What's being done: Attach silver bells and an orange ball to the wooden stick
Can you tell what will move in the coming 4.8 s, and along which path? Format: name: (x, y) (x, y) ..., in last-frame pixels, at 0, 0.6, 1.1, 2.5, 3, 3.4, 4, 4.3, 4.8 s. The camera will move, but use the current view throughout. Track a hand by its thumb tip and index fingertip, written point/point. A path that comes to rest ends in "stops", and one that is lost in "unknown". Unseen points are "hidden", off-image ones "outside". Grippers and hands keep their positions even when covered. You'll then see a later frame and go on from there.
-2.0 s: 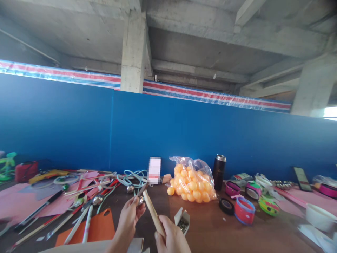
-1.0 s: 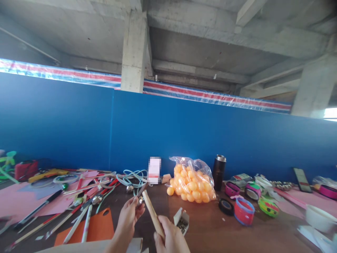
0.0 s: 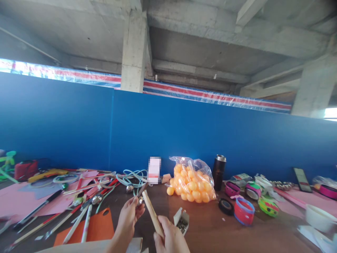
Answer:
wooden-handled hammer: (151, 209) (150, 209) (147, 209) (146, 208) (147, 208) (148, 205) (154, 201) (151, 203) (154, 200)
orange ball studded with silver tacks: (140, 200) (141, 201) (141, 202) (140, 199) (139, 199) (137, 195) stops
left hand: (138, 199)/(138, 198) (138, 199)/(138, 198) (140, 199)/(139, 198) (137, 197)/(137, 195) (136, 196)/(136, 194) (135, 196)/(135, 192) (135, 194)/(135, 189) (135, 193)/(135, 193) (134, 193)/(135, 192)
right hand: (161, 237)/(156, 219) (161, 237)/(156, 219) (163, 236)/(157, 219) (161, 233)/(157, 218) (161, 233)/(156, 218) (161, 231)/(157, 215) (162, 226)/(159, 212) (161, 232)/(157, 215) (161, 232)/(157, 214)

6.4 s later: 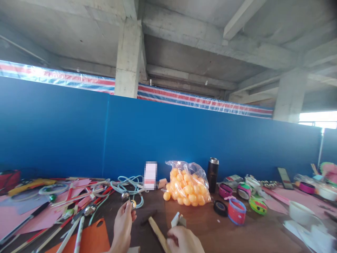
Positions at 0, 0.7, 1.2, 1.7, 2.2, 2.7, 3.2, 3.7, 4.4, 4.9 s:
orange ball studded with silver tacks: (133, 204) (141, 204) (146, 205) (157, 209) (161, 209) (164, 213) (167, 213) stops
left hand: (132, 202)/(132, 202) (142, 201)/(140, 200) (146, 202)/(145, 200) (155, 206)/(157, 202) (157, 209)/(161, 202) (160, 210)/(167, 207) (165, 215)/(169, 207) (167, 221)/(168, 206) stops

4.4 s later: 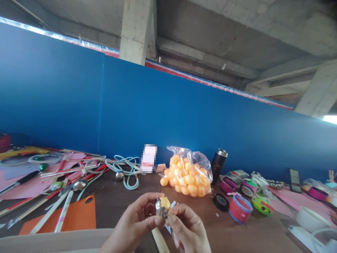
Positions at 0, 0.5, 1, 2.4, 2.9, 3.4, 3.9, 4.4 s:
wooden-handled hammer: (159, 240) (159, 240) (159, 240) (159, 240) (155, 224) (153, 215) (154, 202) (156, 199)
orange ball studded with silver tacks: (163, 207) (162, 206) (162, 206) (157, 198) (150, 191) (132, 184) stops
left hand: (162, 218)/(164, 197) (164, 217)/(163, 196) (164, 217)/(163, 196) (157, 204)/(159, 191) (146, 194)/(149, 190) (134, 186)/(132, 183) stops
right hand: (172, 215)/(170, 218) (172, 213)/(170, 218) (171, 211)/(170, 216) (163, 220)/(167, 228) unknown

